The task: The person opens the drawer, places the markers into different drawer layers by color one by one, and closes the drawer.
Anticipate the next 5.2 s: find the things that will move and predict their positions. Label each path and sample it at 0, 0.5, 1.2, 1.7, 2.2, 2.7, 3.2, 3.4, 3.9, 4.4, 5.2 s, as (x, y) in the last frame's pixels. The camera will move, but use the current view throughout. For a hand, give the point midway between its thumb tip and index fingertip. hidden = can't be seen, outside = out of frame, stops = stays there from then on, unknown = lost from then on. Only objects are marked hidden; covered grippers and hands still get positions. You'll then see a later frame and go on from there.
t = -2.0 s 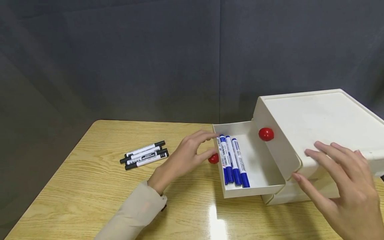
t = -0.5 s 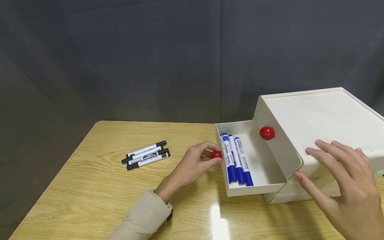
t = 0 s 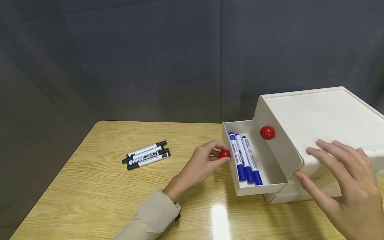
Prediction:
white drawer with red knob and blue markers: (251, 159) (256, 158) (264, 158) (268, 159) stops
white drawer with red knob: hidden hidden (259, 177) (259, 177) (259, 177) (259, 177) (259, 177) (259, 174) (259, 173) (257, 171) (250, 171)
left hand: (229, 154) (241, 154) (255, 152) (260, 151) (260, 150) (257, 153) (253, 163) (253, 163) (253, 163) (246, 164) (230, 167)

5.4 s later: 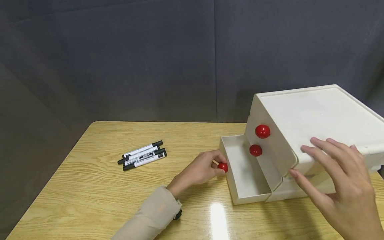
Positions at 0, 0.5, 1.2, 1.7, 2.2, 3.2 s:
white drawer with red knob: (244, 171) (240, 171) (235, 171) (232, 170) stops
left hand: (225, 166) (214, 166) (203, 166) (198, 167) (196, 167) (187, 157)

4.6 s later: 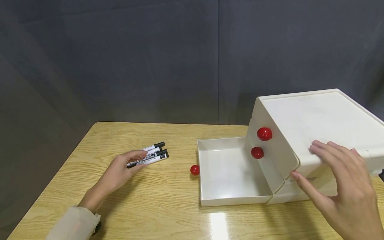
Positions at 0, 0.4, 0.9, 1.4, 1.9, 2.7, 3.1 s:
white marker with black cap: (147, 162) (147, 162) (147, 162) (146, 162) (148, 166) (154, 165) (160, 162)
left hand: (150, 157) (143, 159) (140, 161) (139, 165) (143, 170) (147, 169) (152, 165)

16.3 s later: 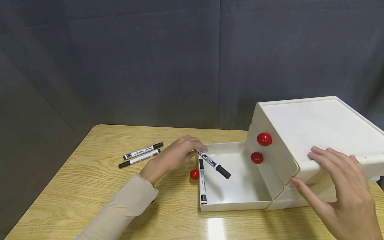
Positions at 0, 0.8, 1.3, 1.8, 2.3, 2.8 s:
white marker with black cap: hidden (217, 169) (217, 175) (214, 179) (208, 181) (208, 181)

